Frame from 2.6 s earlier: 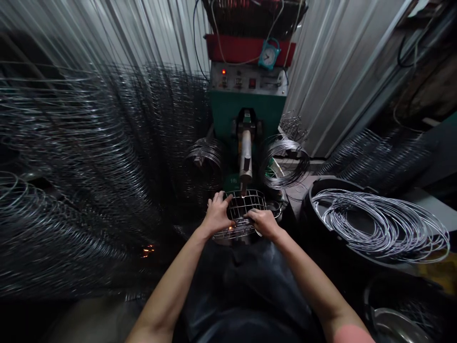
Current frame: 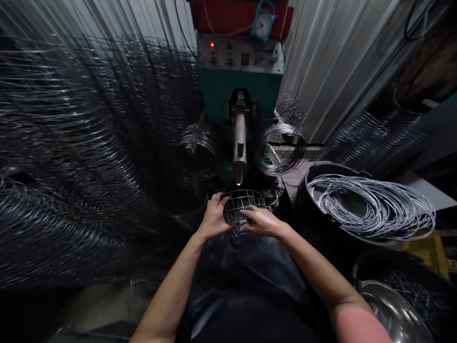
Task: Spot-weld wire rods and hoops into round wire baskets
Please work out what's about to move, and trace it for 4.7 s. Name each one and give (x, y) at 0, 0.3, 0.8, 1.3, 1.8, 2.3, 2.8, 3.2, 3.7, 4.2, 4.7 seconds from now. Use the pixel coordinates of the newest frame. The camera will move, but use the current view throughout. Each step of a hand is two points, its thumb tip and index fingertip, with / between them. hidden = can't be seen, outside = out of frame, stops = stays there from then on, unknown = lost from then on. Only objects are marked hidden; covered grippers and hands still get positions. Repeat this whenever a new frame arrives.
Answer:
round wire basket: (241, 212) (241, 210) (241, 210) (240, 202) (237, 198) (237, 186) (231, 186) (235, 209) (240, 210) stops
bunch of short wire rods: (247, 213) (247, 211) (247, 214) (247, 203) (251, 196) (270, 229) (278, 227) (283, 226) (262, 227) (252, 213) (248, 216)
left hand: (234, 225)/(231, 198) (234, 224)/(231, 196) (232, 222)/(230, 194) (232, 210)/(230, 185) (233, 201)/(227, 177) (232, 192)/(222, 170) (225, 198)/(206, 181) (229, 223)/(220, 196) (234, 222)/(234, 196) stops
right hand: (244, 225)/(239, 212) (250, 223)/(239, 212) (248, 218)/(242, 215) (242, 204)/(240, 203) (245, 197)/(245, 190) (268, 227)/(268, 225) (277, 222)/(276, 220) (281, 223)/(279, 218) (262, 230)/(253, 231) (251, 221)/(247, 223) (246, 221)/(239, 215)

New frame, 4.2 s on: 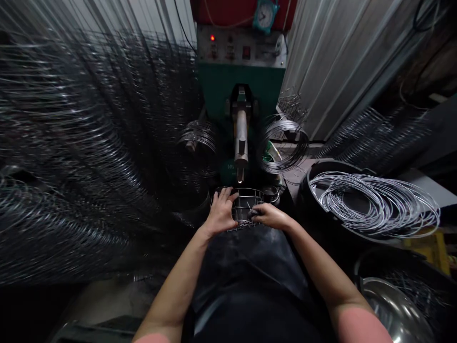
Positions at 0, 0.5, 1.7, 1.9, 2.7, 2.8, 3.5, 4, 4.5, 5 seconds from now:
round wire basket: (241, 209) (242, 210) (239, 198) (237, 197) (235, 190) (236, 190) (235, 188) (232, 189) stops
bunch of short wire rods: (254, 212) (250, 215) (247, 195) (247, 192) (263, 199) (264, 200) (281, 231) (279, 252) (282, 250) (284, 245)
left hand: (237, 221)/(238, 195) (236, 220)/(235, 193) (235, 201)/(231, 178) (238, 198)/(231, 176) (234, 190)/(226, 171) (234, 190)/(225, 171) (236, 190)/(224, 173) (230, 209)/(206, 187) (227, 199)/(213, 184) (222, 198)/(212, 180)
right hand: (253, 220)/(249, 222) (248, 220)/(241, 214) (244, 197)/(239, 196) (244, 194)/(239, 187) (261, 191)/(260, 190) (261, 192)/(261, 192) (281, 224)/(281, 222) (276, 251)/(274, 249) (276, 247)/(276, 248) (277, 243)/(277, 245)

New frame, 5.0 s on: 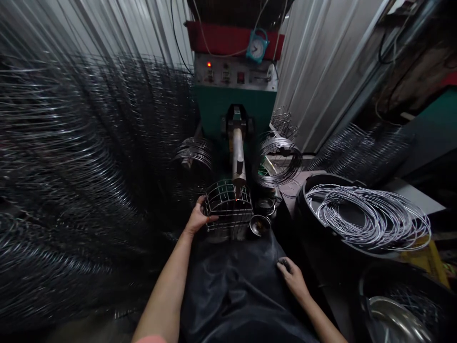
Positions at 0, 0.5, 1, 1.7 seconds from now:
round wire basket: (228, 205) (237, 230) (237, 231) (235, 220)
bunch of short wire rods: (285, 265) (250, 233) (246, 234) (242, 219)
left hand: (218, 217)/(207, 197) (233, 243)/(231, 210) (233, 241)/(230, 210) (229, 227)/(229, 200)
right hand: (278, 264)/(278, 265) (247, 238)/(240, 239) (244, 240)/(238, 235) (238, 222)/(236, 222)

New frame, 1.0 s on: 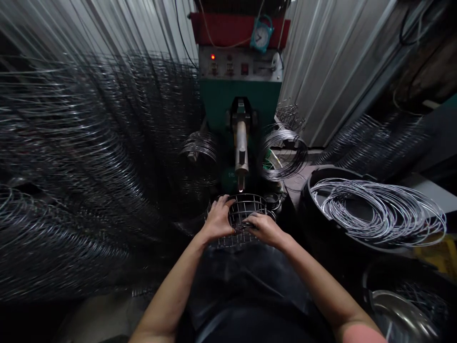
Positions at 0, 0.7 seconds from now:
round wire basket: (240, 220) (239, 210)
bunch of short wire rods: (249, 223) (245, 209)
left hand: (236, 230)/(234, 201) (233, 217)/(233, 191)
right hand: (247, 229)/(242, 224) (241, 211)/(240, 212)

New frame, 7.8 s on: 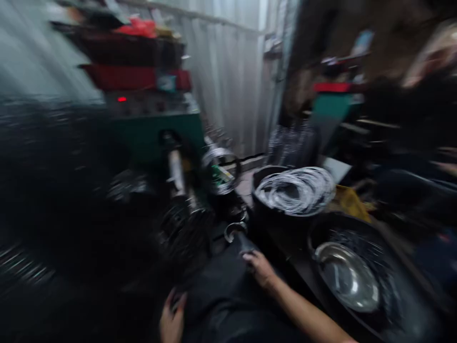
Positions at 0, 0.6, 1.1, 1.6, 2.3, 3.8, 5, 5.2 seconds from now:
round wire basket: (182, 229) (180, 223) (184, 232) (187, 243) (196, 248) (192, 226) (184, 222) (184, 227)
bunch of short wire rods: (248, 259) (252, 262) (255, 266) (248, 257) (201, 247) (194, 222) (239, 247) (218, 250)
left hand: (187, 278)/(181, 275) (168, 249)/(144, 233) unknown
right hand: (244, 258)/(241, 258) (247, 260)/(246, 258) (251, 268)/(248, 267) (240, 258)/(239, 259) (198, 252)/(194, 251) (192, 226)/(188, 226) (235, 253)/(233, 250) (217, 255)/(213, 257)

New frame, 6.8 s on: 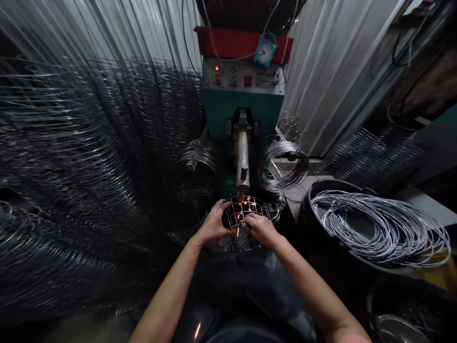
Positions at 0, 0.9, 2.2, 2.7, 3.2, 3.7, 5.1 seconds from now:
round wire basket: (243, 223) (239, 210) hidden hidden (251, 235) (241, 237) (238, 218)
bunch of short wire rods: (246, 223) (271, 258) (279, 278) (284, 289) (289, 260) (250, 239) (245, 214)
left hand: (232, 231)/(231, 203) (229, 217)/(225, 193) unknown
right hand: (245, 226)/(240, 225) (270, 255)/(270, 249) (274, 281)/(274, 273) (280, 292)/(278, 284) (277, 269)/(271, 261) (244, 241)/(240, 239) (244, 219)/(237, 215)

